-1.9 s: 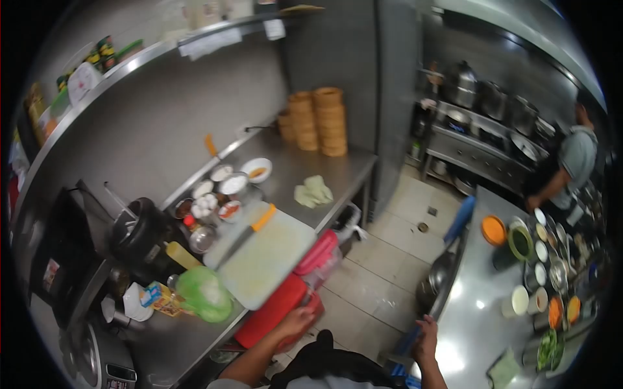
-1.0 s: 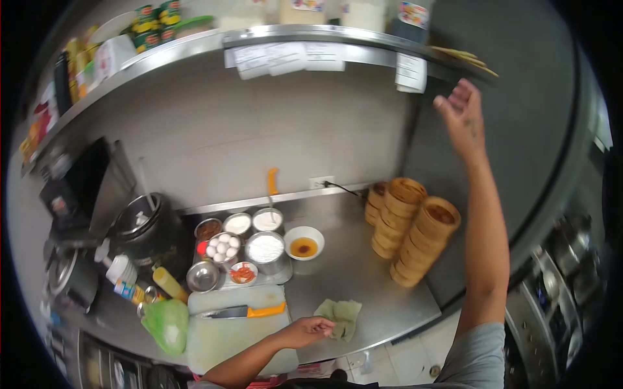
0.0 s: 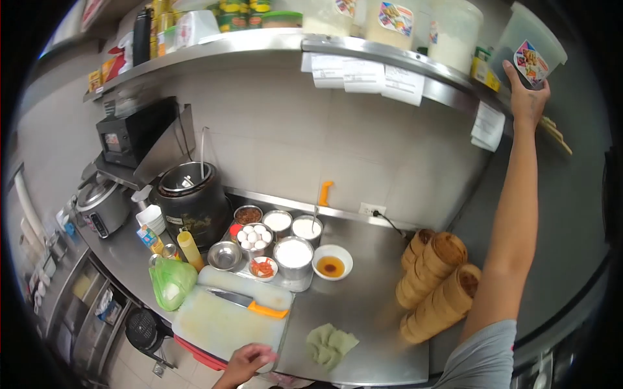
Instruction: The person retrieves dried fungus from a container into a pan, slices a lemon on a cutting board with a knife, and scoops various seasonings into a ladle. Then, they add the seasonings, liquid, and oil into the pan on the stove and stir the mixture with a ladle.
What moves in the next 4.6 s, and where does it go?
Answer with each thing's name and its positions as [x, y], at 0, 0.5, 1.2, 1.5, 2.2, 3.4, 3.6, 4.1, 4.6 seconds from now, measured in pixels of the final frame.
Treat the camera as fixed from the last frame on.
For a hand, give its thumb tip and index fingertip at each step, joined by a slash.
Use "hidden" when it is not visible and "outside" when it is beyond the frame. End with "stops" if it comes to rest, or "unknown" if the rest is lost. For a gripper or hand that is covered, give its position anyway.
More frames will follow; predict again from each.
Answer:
clear plastic container with sticker: [526, 52] outside hidden hidden hidden hidden hidden hidden hidden
round translucent lid: [540, 29] outside hidden hidden hidden hidden hidden hidden hidden
left hand: [266, 354]/[267, 346] [321, 360]/[354, 356] outside unknown
right hand: [505, 66]/[544, 86] outside/[398, 383] unknown

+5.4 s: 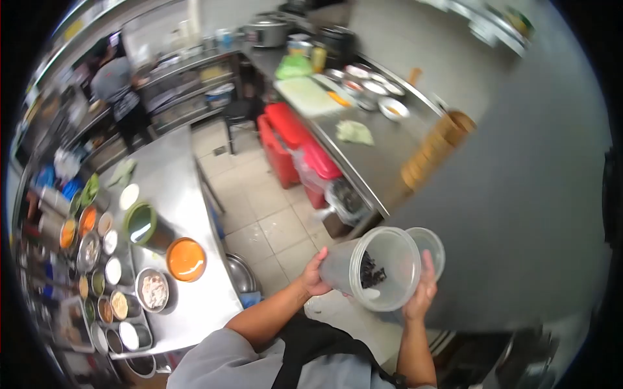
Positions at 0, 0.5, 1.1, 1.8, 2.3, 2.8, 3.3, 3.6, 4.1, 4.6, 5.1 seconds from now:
clear plastic container with sticker: [371, 268] [239, 218] [245, 89] outside outside hidden hidden hidden hidden hidden hidden
round translucent lid: [425, 255] [251, 185] [267, 50] outside outside hidden hidden hidden hidden hidden hidden
left hand: [323, 243]/[353, 250] [208, 226]/[224, 217] [225, 109]/[234, 100] [255, 134]/[251, 133] [247, 156]/[248, 160] [240, 136]/[235, 141] [184, 136]/[181, 140] [153, 164]/[148, 168] [186, 241]/[188, 242] [252, 234]/[254, 236] [230, 229]/[231, 234]
right hand: [422, 273]/[421, 252] [249, 209]/[244, 161] [275, 70]/[290, 54] outside [500, 3]/[513, 3] [357, 19]/[361, 15] [191, 134]/[191, 132] [157, 165]/[156, 163] [167, 175]/[167, 176] [161, 169]/[161, 171] [188, 48]/[169, 49]

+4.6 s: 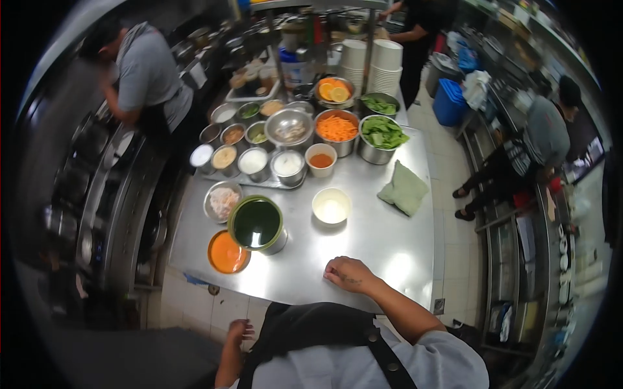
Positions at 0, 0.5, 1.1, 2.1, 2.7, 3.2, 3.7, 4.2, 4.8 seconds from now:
left hand: [246, 318]/[249, 318] [273, 302]/[273, 300] [314, 337]/[307, 329] [341, 90]/[335, 81] unknown
right hand: [328, 273]/[331, 271] outside unknown

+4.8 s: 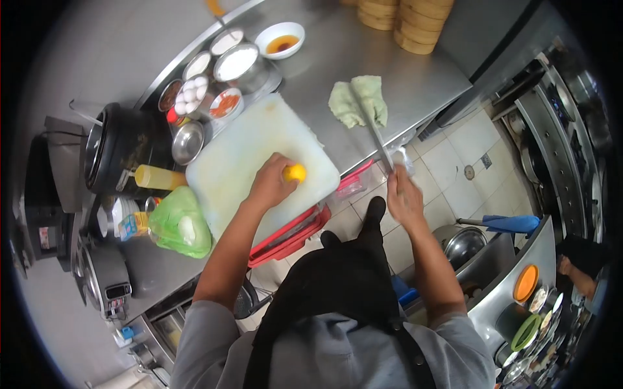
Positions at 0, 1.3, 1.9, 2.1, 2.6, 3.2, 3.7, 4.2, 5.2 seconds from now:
orange-handled chef's knife: [382, 151] [372, 196] [338, 213] [338, 213] [330, 206] [322, 212] [316, 211] [317, 221] [333, 173]
lemon: [295, 173] [295, 175] [294, 174] [293, 174] [293, 173] [293, 172] [295, 172] [296, 171] [292, 146]
crumpled pale green cloth: [358, 101] [360, 115] stops
left hand: [296, 178]/[293, 165] [291, 177]/[292, 165] [291, 176]/[290, 164] [291, 177]/[290, 166] [291, 177]/[290, 165] [291, 177]/[289, 166] [290, 178]/[289, 166] [288, 177]/[287, 166] [281, 190]/[273, 181]
right hand: [390, 175]/[394, 160] [380, 203]/[377, 210] [352, 224]/[348, 226] [351, 224]/[352, 232] [340, 213]/[338, 219] [329, 221]/[326, 226] [322, 220]/[321, 226] [322, 230]/[322, 234] [351, 179]/[360, 176]

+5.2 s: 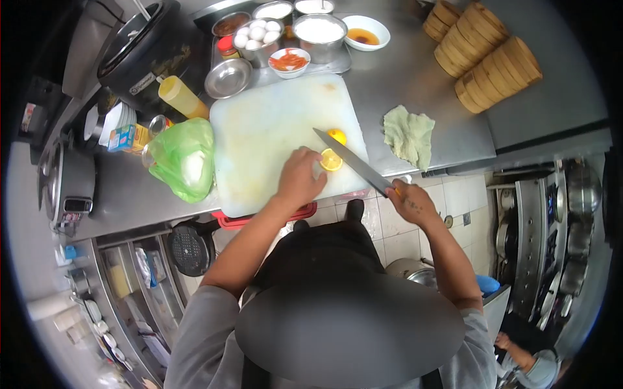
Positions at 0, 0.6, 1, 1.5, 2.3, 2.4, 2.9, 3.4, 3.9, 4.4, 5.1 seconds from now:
orange-handled chef's knife: [369, 174] [361, 167] [332, 159] [388, 128] [399, 105] [390, 104] [311, 90] [311, 90] hidden hidden hidden
lemon: [336, 137] [336, 137] [336, 137] [336, 137] [340, 125] [341, 133] [355, 182] [313, 300] [385, 329] outside outside
lemon half-slice: [328, 163] [330, 164] [330, 165] [281, 126] [275, 128] [275, 128] [275, 128] [275, 128] hidden hidden hidden
lemon half-slice: [334, 158] [333, 153] [333, 153] [290, 123] [290, 123] [290, 123] [290, 123] [290, 123] hidden hidden hidden
left hand: [322, 169]/[319, 157] [333, 166]/[330, 155] [334, 168]/[329, 158] [280, 123]/[269, 119] [360, 139]/[349, 121] [364, 152]/[352, 130] [366, 194]/[365, 182] [305, 320]/[299, 302] [376, 340]/[373, 329] [482, 380]/[473, 386] [507, 320]/[506, 316]
right hand: [390, 188]/[396, 188] [395, 177]/[401, 175] [357, 169]/[362, 167] [402, 137]/[404, 143] [424, 122]/[426, 120] [407, 109]/[405, 100] [337, 134]/[326, 128] [342, 284]/[302, 275] [398, 328]/[379, 348] outside outside

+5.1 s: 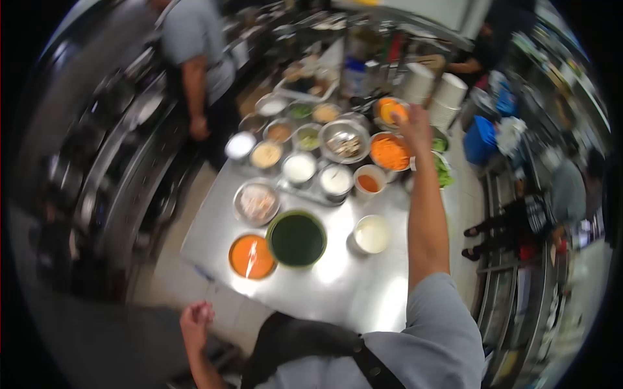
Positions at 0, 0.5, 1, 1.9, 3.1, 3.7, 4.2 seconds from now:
long metal ladle: hidden hidden hidden [57, 141] [64, 126] [51, 118] [65, 160]
left hand: [204, 305]/[203, 301] [239, 352]/[241, 355] [210, 336]/[212, 336] [103, 257]/[103, 257] [80, 251]/[81, 253] [68, 227]/[68, 230] [77, 191]/[79, 185]
right hand: [395, 113]/[413, 103] [416, 215]/[421, 195] [216, 319]/[220, 312] [131, 248]/[132, 241] [74, 121]/[75, 115] [63, 123]/[64, 128] [80, 200]/[83, 199]

